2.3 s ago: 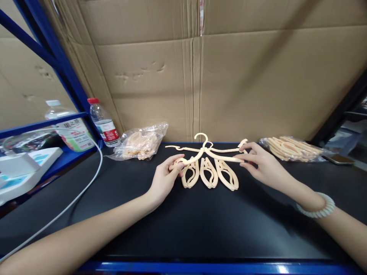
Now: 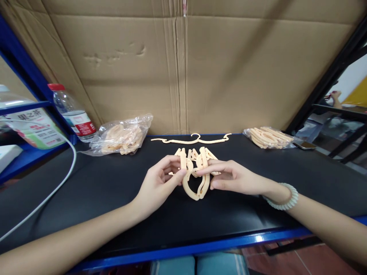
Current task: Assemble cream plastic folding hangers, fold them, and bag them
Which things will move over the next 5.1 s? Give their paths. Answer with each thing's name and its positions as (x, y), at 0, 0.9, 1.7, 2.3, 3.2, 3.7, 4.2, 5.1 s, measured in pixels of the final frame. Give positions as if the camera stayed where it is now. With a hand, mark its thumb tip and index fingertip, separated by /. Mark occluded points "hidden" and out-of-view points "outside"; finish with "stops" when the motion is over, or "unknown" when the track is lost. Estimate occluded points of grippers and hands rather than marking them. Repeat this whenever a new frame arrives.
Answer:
cream plastic folding hanger: (195, 177) (197, 176) (198, 181) (219, 155) (229, 163) stops
cream plastic folding hanger: (197, 141) (197, 141) (197, 141) (197, 141) (197, 141) (197, 141) (199, 140) (207, 117)
left hand: (187, 170)/(186, 164) (190, 173)/(193, 164) (189, 171)/(187, 171) (183, 168)/(186, 166) (179, 167)/(182, 166) (165, 154)/(164, 152) (167, 156)/(168, 155) (164, 153)/(162, 145)
right hand: (211, 185)/(195, 174) (209, 187)/(195, 176) (209, 190)/(198, 188) (222, 154)/(218, 157) (228, 156)/(232, 160) (230, 143)/(223, 137) (227, 145)/(221, 142) (235, 136)/(235, 139)

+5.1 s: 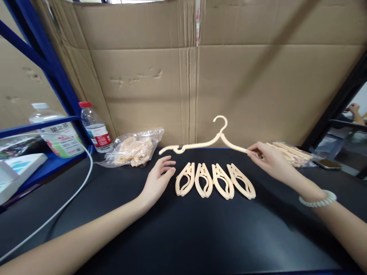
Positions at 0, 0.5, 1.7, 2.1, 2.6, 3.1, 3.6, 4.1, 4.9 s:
cream plastic folding hanger: (220, 135) (205, 151) (208, 159) (205, 153) (206, 187) (207, 192) (206, 195) (204, 190) (165, 177)
left hand: (175, 167)/(172, 158) (182, 173)/(178, 157) (181, 172)/(180, 162) (181, 170)/(179, 162) (185, 169)/(182, 164) (196, 179)/(195, 173) (199, 185)/(200, 174) (199, 182)/(200, 177) (170, 164)/(169, 160)
right hand: (248, 153)/(248, 155) (238, 162)/(238, 164) (246, 158)/(240, 160) (238, 161)/(231, 151) (233, 163)/(229, 155) (218, 190)/(210, 192) (215, 201)/(200, 194) (214, 202)/(207, 205) (239, 158)/(231, 165)

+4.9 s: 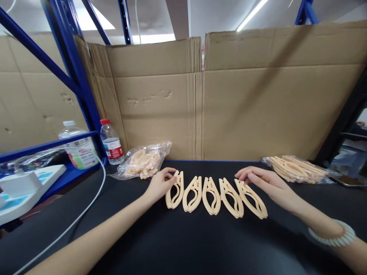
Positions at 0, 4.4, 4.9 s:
cream plastic folding hanger: (175, 191) (181, 170) (181, 170)
clear plastic bag: (148, 157) (146, 155) (221, 195)
left hand: (179, 178)/(178, 173) (163, 167)/(165, 161) (202, 228)/(214, 225)

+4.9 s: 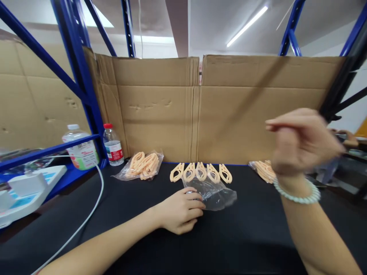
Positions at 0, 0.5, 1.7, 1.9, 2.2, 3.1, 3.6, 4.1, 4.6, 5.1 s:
cream plastic folding hanger: (225, 173) (225, 173) (238, 181) (243, 186) (253, 181) (215, 194) (215, 187) stops
cream plastic folding hanger: (213, 173) (213, 173) (213, 173) (213, 173) (213, 173) (213, 173) (213, 173) (213, 173) (214, 171) (222, 175)
clear plastic bag: (211, 194) (210, 198) (209, 198) (210, 199) (213, 201) (212, 198) (211, 194) (215, 202) stops
left hand: (195, 221)/(205, 218) (200, 211)/(199, 222) (199, 211)/(208, 212) (201, 216)/(211, 211) (199, 222)/(213, 216) (201, 226)/(217, 203) (201, 225)/(216, 202) (200, 225)/(217, 204) stops
right hand: (265, 125)/(252, 127) (209, 193)/(201, 182) (250, 185)/(239, 183) (257, 192)/(248, 189) (269, 186)/(263, 184) (223, 214)/(217, 209) (219, 209)/(216, 208) (223, 170)/(225, 173) (221, 170)/(206, 166) (228, 173)/(217, 169)

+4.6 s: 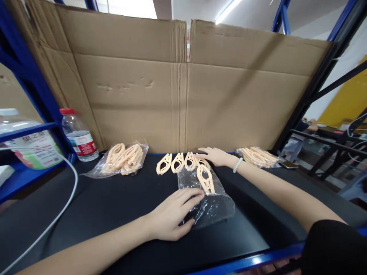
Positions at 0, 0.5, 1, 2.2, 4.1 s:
cream plastic folding hanger: (202, 160) (211, 164) (232, 166) (207, 179) (207, 179)
clear plastic bag: (206, 195) (206, 195) (206, 195) (199, 189) (206, 194)
left hand: (191, 220)/(208, 198) (191, 219)/(208, 198) (192, 219)/(209, 198) (190, 217)/(208, 195) (193, 223)/(207, 208)
right hand: (209, 159)/(194, 156) (217, 161)/(206, 158) (244, 165)/(238, 164) (211, 198)/(208, 197) unknown

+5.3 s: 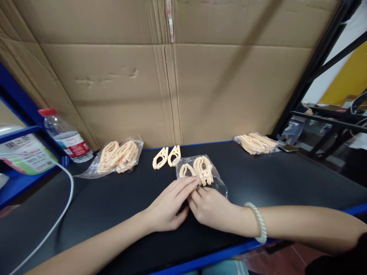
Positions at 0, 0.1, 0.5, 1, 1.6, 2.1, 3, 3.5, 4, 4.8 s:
cream plastic folding hanger: (161, 158) (161, 158) (161, 158) (161, 158) (161, 158) (161, 158) (161, 158) (158, 160) (167, 158) (208, 197)
cream plastic folding hanger: (174, 156) (174, 156) (174, 156) (174, 159) (189, 152) (224, 204) (181, 173) stops
cream plastic folding hanger: (187, 173) (185, 171) (179, 173) stops
clear plastic bag: (200, 180) (200, 180) (197, 184) (202, 190) (202, 187) (200, 187) (190, 183) (197, 188) (198, 186) (197, 183)
left hand: (185, 207)/(202, 184) (186, 208)/(203, 184) (188, 211)/(203, 187) (189, 212)/(204, 191) (191, 212)/(205, 192) (189, 201)/(202, 190) (183, 196)/(195, 183) (183, 195)/(193, 192) (184, 196)/(194, 195) (183, 191)/(195, 184)
right hand: (192, 202)/(190, 196) (191, 197)/(189, 190) (193, 217)/(192, 216) (178, 154)/(173, 156) (198, 148)/(195, 149) (244, 210)/(241, 216) (195, 193)/(187, 191) (172, 152)/(158, 151) (178, 150)/(173, 150) (224, 218)/(210, 213)

